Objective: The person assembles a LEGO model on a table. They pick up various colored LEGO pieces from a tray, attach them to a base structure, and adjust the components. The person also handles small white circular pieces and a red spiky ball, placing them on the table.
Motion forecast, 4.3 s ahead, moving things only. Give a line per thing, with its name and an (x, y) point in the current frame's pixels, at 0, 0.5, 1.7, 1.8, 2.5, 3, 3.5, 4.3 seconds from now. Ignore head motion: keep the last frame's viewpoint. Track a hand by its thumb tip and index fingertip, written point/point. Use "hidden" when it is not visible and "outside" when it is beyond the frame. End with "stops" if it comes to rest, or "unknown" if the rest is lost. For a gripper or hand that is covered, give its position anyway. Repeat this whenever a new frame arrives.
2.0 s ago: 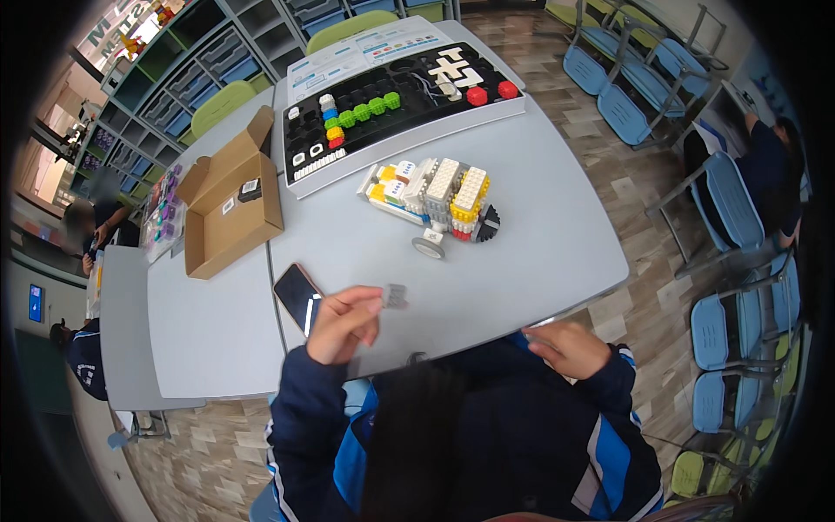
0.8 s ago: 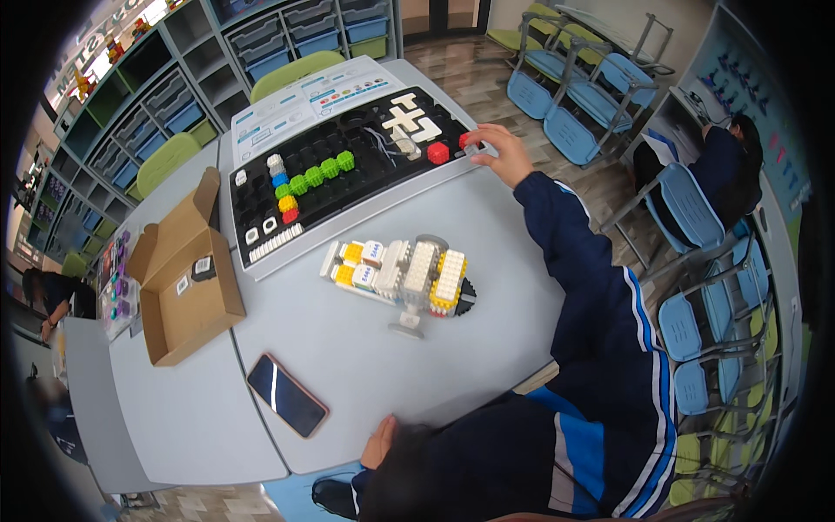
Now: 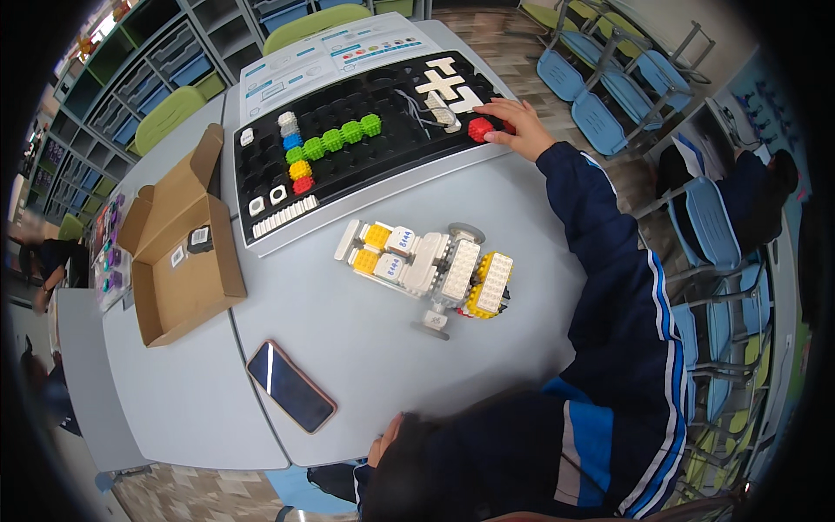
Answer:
red studded block: (480, 129) (363, 144) (323, 174) stops
red studded block: (512, 122) (512, 122) (512, 122) (512, 122) (512, 122) (451, 99) (361, 153) (345, 152)
left hand: (411, 435)/(408, 418) (414, 438)/(409, 422) (426, 446)/(425, 429) (425, 445)/(422, 428) (415, 443)/(414, 427) (429, 434)/(427, 418) (427, 426)/(425, 411) (415, 444)/(416, 431)
right hand: (488, 140)/(477, 112) (382, 148)/(361, 125) (334, 175)/(316, 170) (333, 176)/(318, 173) (476, 91)/(467, 75) (460, 111)/(442, 87) (380, 153)/(350, 148) (359, 149)/(337, 143)

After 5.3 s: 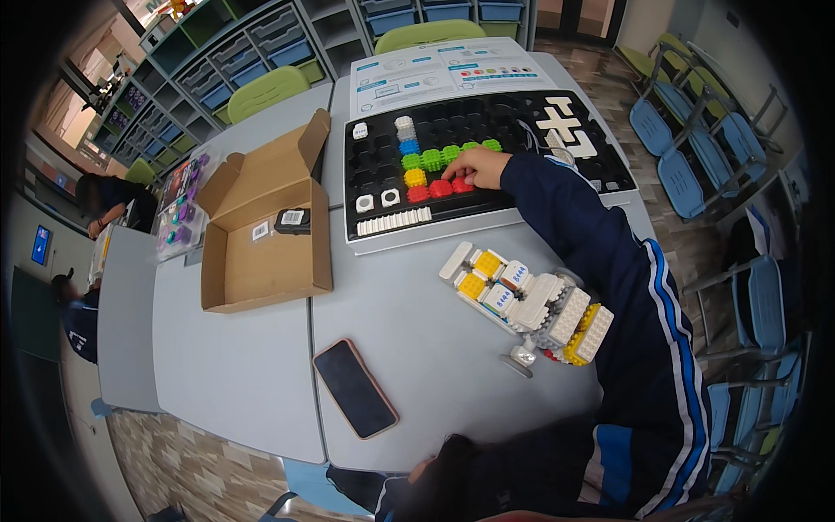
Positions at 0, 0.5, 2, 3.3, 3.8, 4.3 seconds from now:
left hand: (445, 470)/(451, 460) (445, 470)/(453, 460) (448, 468)/(455, 457) (439, 460)/(435, 447) (420, 482)/(425, 475) (433, 469)/(438, 461)
right hand: (469, 183)/(446, 179) (476, 181)/(449, 176) (467, 183)/(450, 175) (638, 429)/(636, 431) unknown

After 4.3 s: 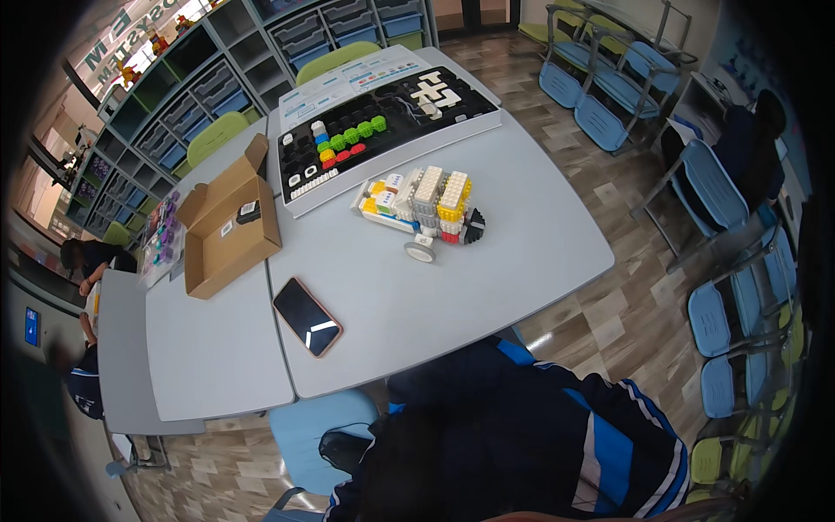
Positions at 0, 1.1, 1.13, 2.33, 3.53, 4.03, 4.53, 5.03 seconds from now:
left hand: (420, 424)/(422, 415) (433, 348)/(433, 333) (435, 344)/(435, 329) (467, 276)/(464, 259) (373, 403)/(357, 393) (420, 421)/(400, 395) (404, 354)/(392, 316) (436, 283)/(397, 252)

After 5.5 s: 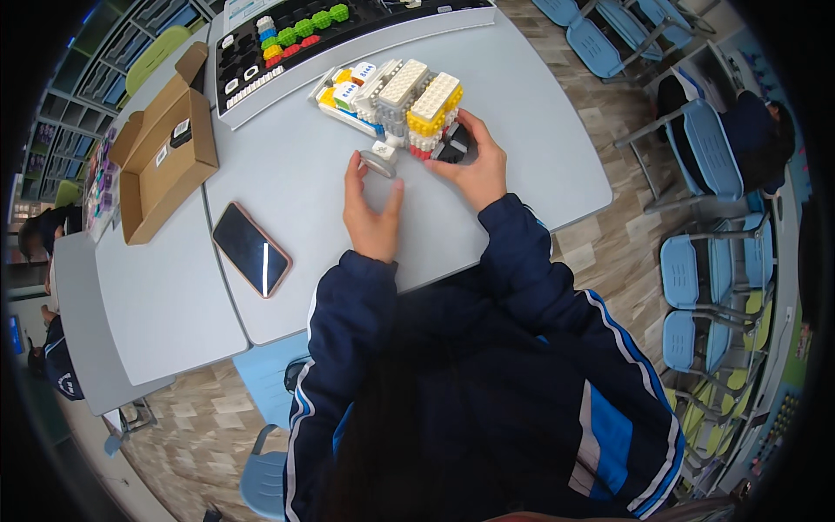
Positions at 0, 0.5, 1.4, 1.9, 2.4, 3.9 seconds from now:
white and yellow LEGO vehicle: (394, 103) (403, 185) (398, 168) (390, 160) (384, 152) (364, 133)
gray wheel with white and blue motor block: (381, 157) (378, 233) (373, 221) (366, 212) (361, 206) (344, 191)
left hand: (400, 186)/(358, 153) (382, 260)/(355, 217) (347, 271)/(336, 250) (345, 270)/(338, 252) (344, 270)/(341, 253) (341, 277)/(345, 264)
right hand: (429, 166)/(455, 115) (429, 254)/(460, 195) (412, 241)/(413, 225) (409, 228)/(400, 211) (406, 220)/(395, 198) (380, 208)/(373, 190)

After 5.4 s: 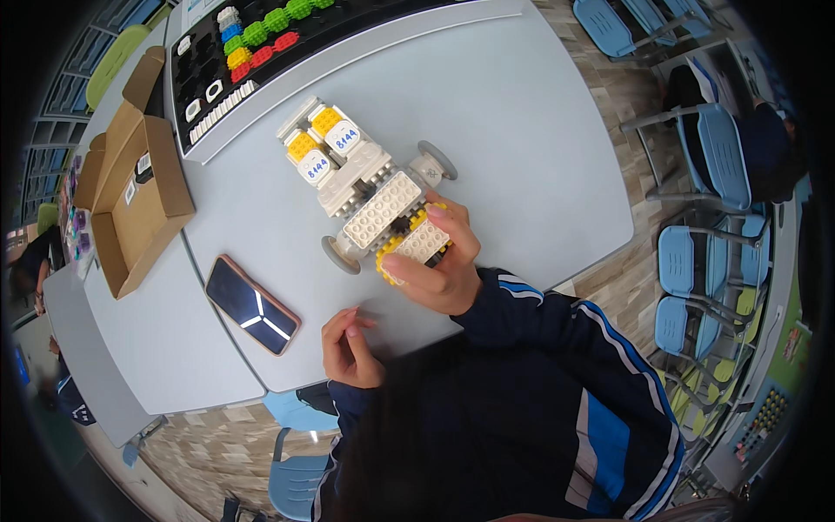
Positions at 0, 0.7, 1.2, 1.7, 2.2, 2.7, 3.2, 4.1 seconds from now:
white and yellow LEGO vehicle: (367, 196) (382, 208) (391, 218) (390, 222) (381, 211) (374, 214) (371, 216) (383, 209)
gray wheel with white and blue motor block: (344, 251) (359, 262) (366, 269) (368, 272) (357, 262) (349, 271) (345, 271) (359, 263)
left hand: (349, 327)/(351, 312) (349, 326)/(350, 310) (349, 325)/(349, 312) (386, 300)/(349, 275) (367, 277)/(336, 250) (367, 284)/(334, 252) (359, 282)/(332, 252) (358, 280)/(322, 250)
right hand: (382, 256)/(384, 269) (394, 266)/(398, 280) (404, 273)/(409, 289) (471, 280)/(493, 215) (454, 182)/(431, 150) (447, 176)/(436, 158) (438, 170)/(440, 167) (440, 153)/(462, 168)

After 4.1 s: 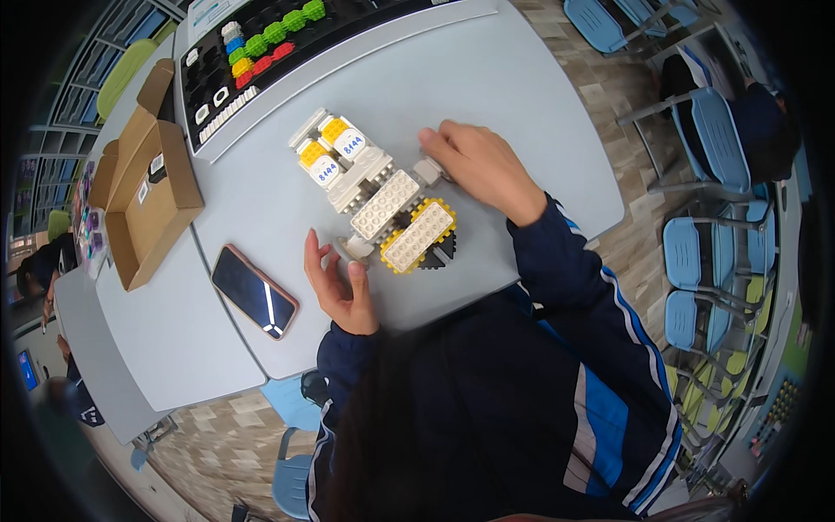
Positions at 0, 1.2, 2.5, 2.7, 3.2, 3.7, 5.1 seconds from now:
white and yellow LEGO vehicle: (372, 192) (342, 158) (348, 165) (349, 166) (331, 160) (330, 177) (360, 116)
gray wheel with white and blue motor block: (355, 248) (334, 229) (336, 227) (336, 227) (326, 220) (333, 229) (338, 263)
left hand: (352, 262)/(320, 237) (319, 282)/(313, 261) (322, 274)/(304, 257) (321, 272)/(304, 254) (335, 260)/(318, 238) (369, 248)/(314, 227) (348, 278)/(304, 267)
right hand: (422, 140)/(447, 156) (373, 234)/(357, 224) (383, 235)/(364, 212) (381, 235)/(360, 208) (372, 212)/(354, 180) (381, 212)/(364, 171) (400, 124)/(389, 55)

